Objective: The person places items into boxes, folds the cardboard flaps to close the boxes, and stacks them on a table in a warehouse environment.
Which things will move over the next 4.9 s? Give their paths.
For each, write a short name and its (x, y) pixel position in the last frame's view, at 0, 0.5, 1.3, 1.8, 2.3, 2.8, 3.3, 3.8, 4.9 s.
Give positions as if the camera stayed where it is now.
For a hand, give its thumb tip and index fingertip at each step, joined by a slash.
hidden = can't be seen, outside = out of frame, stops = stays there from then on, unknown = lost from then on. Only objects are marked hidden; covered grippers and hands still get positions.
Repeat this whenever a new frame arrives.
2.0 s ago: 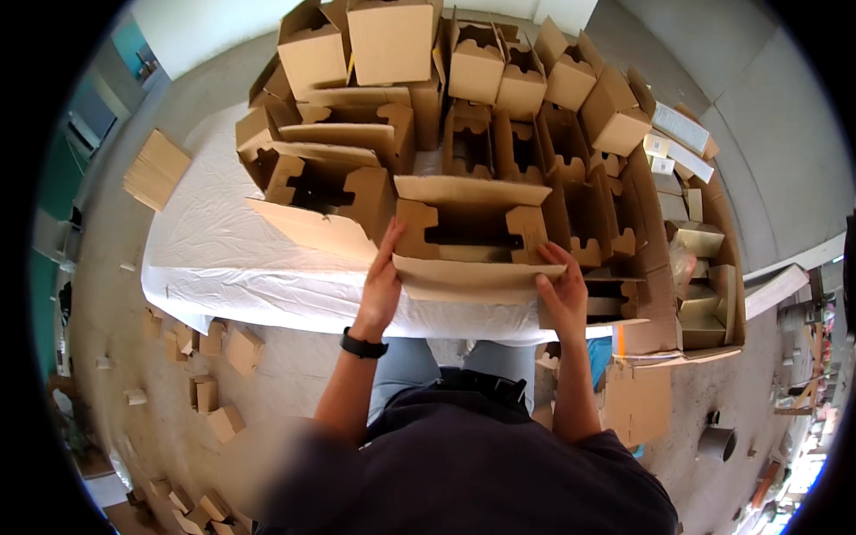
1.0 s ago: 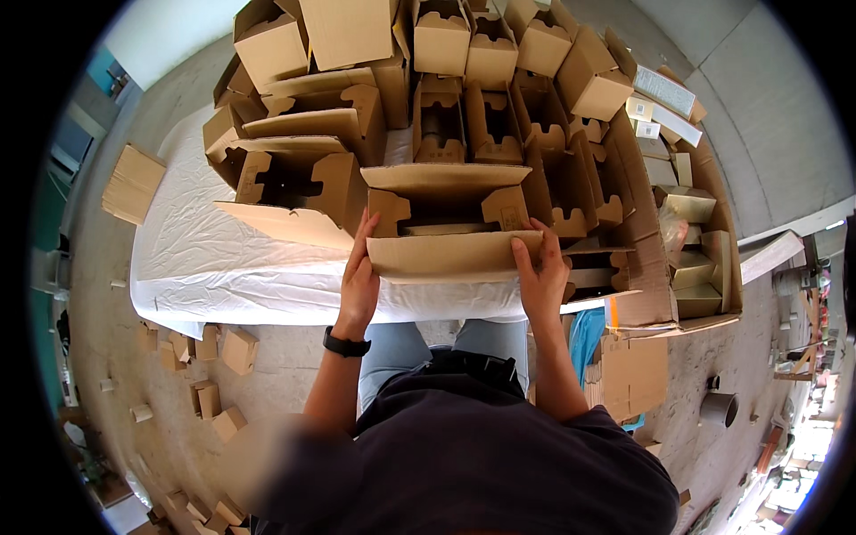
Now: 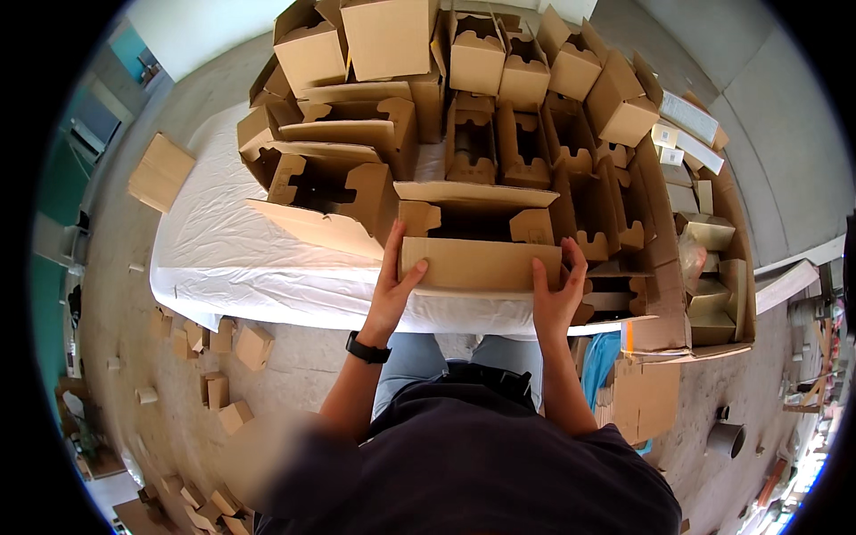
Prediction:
left hand: (423, 264)/(402, 223) (426, 262)/(405, 219) (427, 259)/(407, 215) (423, 249)/(405, 212) (426, 252)/(395, 212) (427, 261)/(423, 224) (429, 255)/(424, 222) (464, 262)/(458, 218) (444, 277)/(427, 223)
right hand: (538, 263)/(568, 238) (538, 265)/(565, 238) (531, 267)/(557, 236) (536, 215)/(545, 178) (532, 266)/(534, 239) (526, 277)/(532, 247) (519, 273)/(531, 241) (470, 261)/(479, 219) (507, 294)/(498, 211)

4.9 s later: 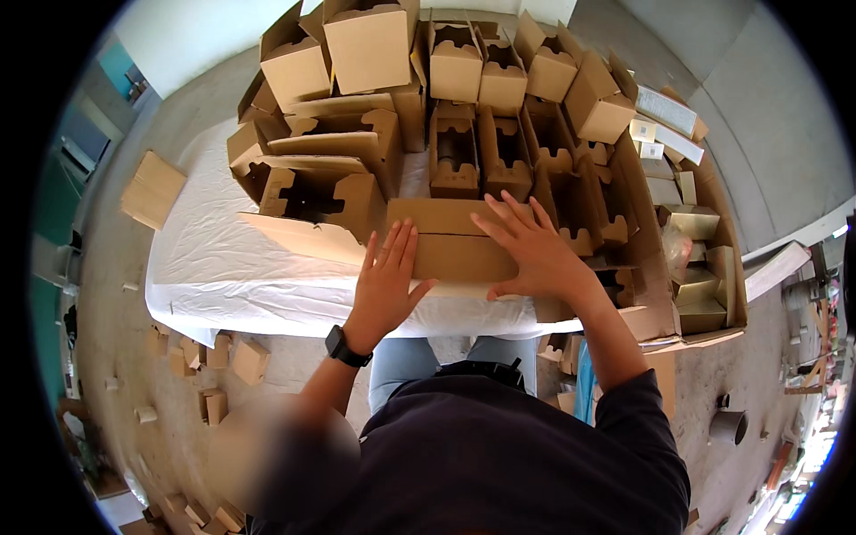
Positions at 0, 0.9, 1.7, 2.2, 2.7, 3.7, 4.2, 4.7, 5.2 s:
large brown cardboard box: (452, 241) (464, 244) (469, 255) (470, 258) (472, 258) (425, 249) (228, 265) (225, 257) (223, 249)
small brown cardboard box: (245, 152) (245, 152) (245, 152) (245, 152) (245, 152) (245, 152) (245, 152) (250, 155) (214, 133)
left hand: (432, 280)/(413, 229) (450, 304)/(404, 265) (457, 350)/(422, 294) (478, 337)/(404, 300) (481, 335)/(441, 304) (363, 376)/(371, 351) (260, 317)/(224, 306) (245, 317)/(201, 291) (229, 310)/(199, 290)
right hand: (494, 293)/(480, 214) (496, 311)/(505, 238) (505, 271)/(504, 254) (502, 279)/(511, 260) (501, 285)/(512, 263) (415, 398)/(438, 323) (235, 286)/(251, 262) (242, 186)/(251, 178) (214, 156)/(217, 136)

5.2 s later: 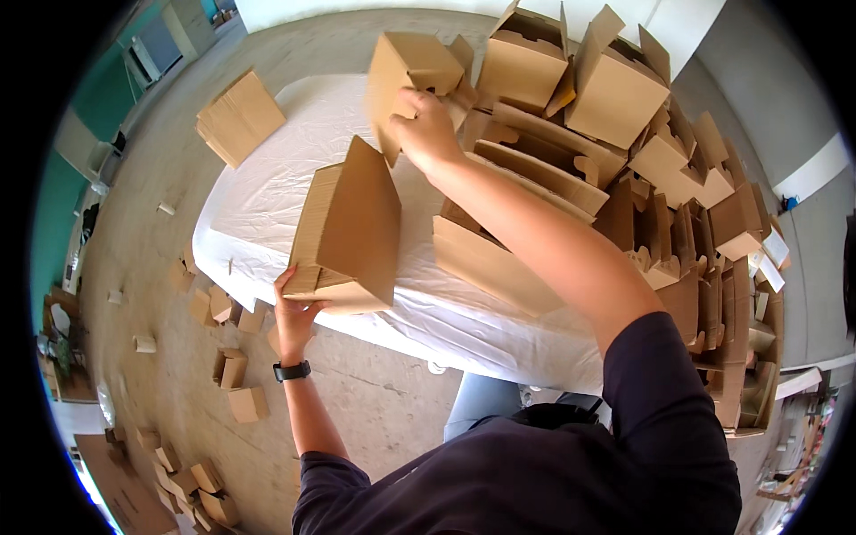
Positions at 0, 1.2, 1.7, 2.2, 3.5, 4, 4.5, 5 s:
large brown cardboard box: (345, 230) (411, 132) stops
small brown cardboard box: (416, 91) (673, 324) (649, 334) (633, 310) (625, 326) (620, 330) (614, 322) (612, 326)
clear plastic bag with red print: (747, 360) (747, 360) (747, 360) (747, 360) (752, 360) (737, 330) (761, 315) (752, 333)
left hand: (327, 302)/(293, 267) (450, 284)/(442, 266) (619, 326)/(612, 300) (600, 307)/(605, 274) (562, 314)/(584, 278) (560, 320)/(579, 281) (553, 315)/(573, 276) (550, 319)/(570, 280)
right hand: (392, 118)/(399, 94) (656, 364)/(649, 347) (616, 370)/(624, 353) (636, 336)/(650, 322) (743, 362)/(754, 339) (736, 336)/(737, 327) (746, 327)/(748, 328) (728, 358)/(724, 344)

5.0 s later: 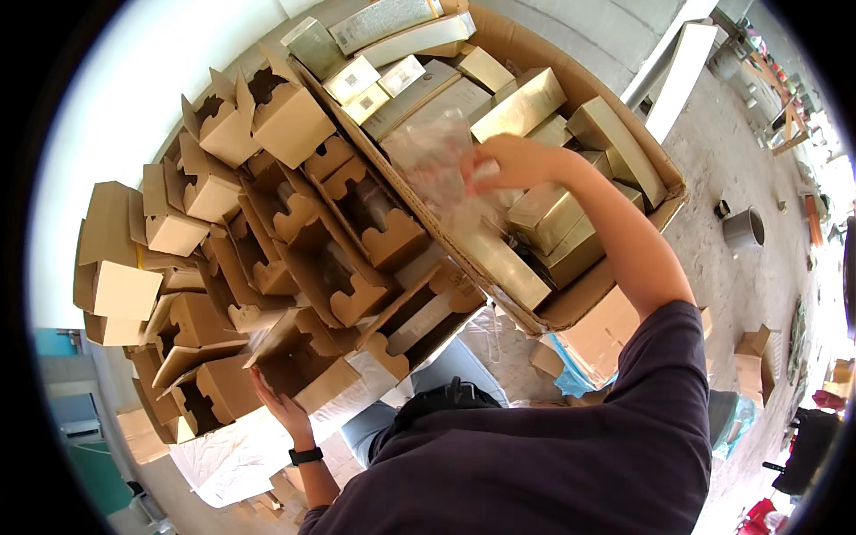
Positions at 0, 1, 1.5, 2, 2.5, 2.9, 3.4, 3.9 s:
clear plastic bag with red print: (439, 163) (477, 181) (526, 235) (538, 206) stops
long gold carton with barcode label: (519, 107) (519, 107) (519, 107) (528, 135) (459, 155) (503, 199) (503, 244) (503, 244)
slim gold carton: (486, 70) (486, 70) (486, 70) (486, 70) (486, 70) (486, 70) (492, 69) (523, 66)
right hand: (480, 206)/(469, 186) (458, 179)/(461, 159) (541, 251)/(569, 235) (518, 141)/(490, 120) (483, 187)/(482, 137) (482, 163)/(521, 136) (503, 92)/(519, 76) (532, 86)/(556, 77)

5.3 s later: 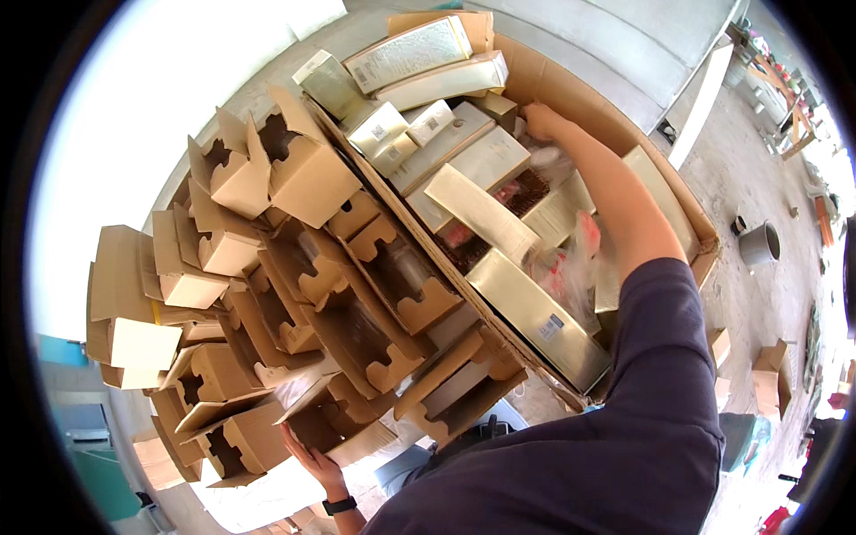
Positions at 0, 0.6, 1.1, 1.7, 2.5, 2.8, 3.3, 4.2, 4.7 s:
small brown cardboard box: (337, 420) (336, 421) (335, 413) (342, 402) (335, 419) (332, 425) (329, 427) (326, 415) (327, 418)
small white bottle: hidden (539, 131) (553, 137) (367, 358) (338, 431) (338, 431) (338, 431) hidden hidden
left hand: (311, 447)/(283, 425) (309, 447)/(284, 424) (309, 444)/(284, 421) (319, 428)/(286, 408) (312, 436)/(281, 421) (317, 436)/(295, 429) (317, 449)/(295, 427) (323, 447)/(309, 429) (316, 441)/(298, 427)
right hand: (523, 139)/(519, 125) (541, 148)/(544, 136) (564, 153)/(552, 136) (393, 356)/(362, 310) (309, 433)/(293, 428) (374, 415)/(357, 412) (388, 408)/(348, 406) (369, 414)/(362, 397) (360, 404)/(358, 392)

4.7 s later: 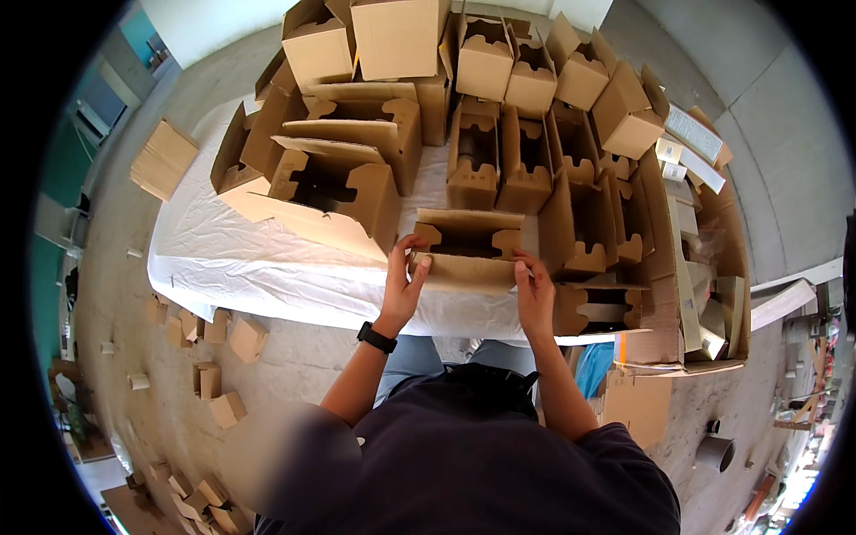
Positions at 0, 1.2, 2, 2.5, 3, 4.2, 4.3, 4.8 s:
left hand: (428, 261)/(418, 238) (425, 258)/(409, 202) (429, 244)/(423, 233) (429, 238)/(416, 225) (428, 236)/(415, 225) (419, 237)/(419, 220) (429, 240)/(430, 219) (469, 295)/(463, 245)
right hand: (519, 264)/(516, 257) (516, 242)/(529, 216) (511, 245)/(515, 233) (507, 251)/(514, 231) (503, 251)/(518, 226) (499, 261)/(510, 229) (492, 271)/(500, 237) (472, 285)/(488, 236)

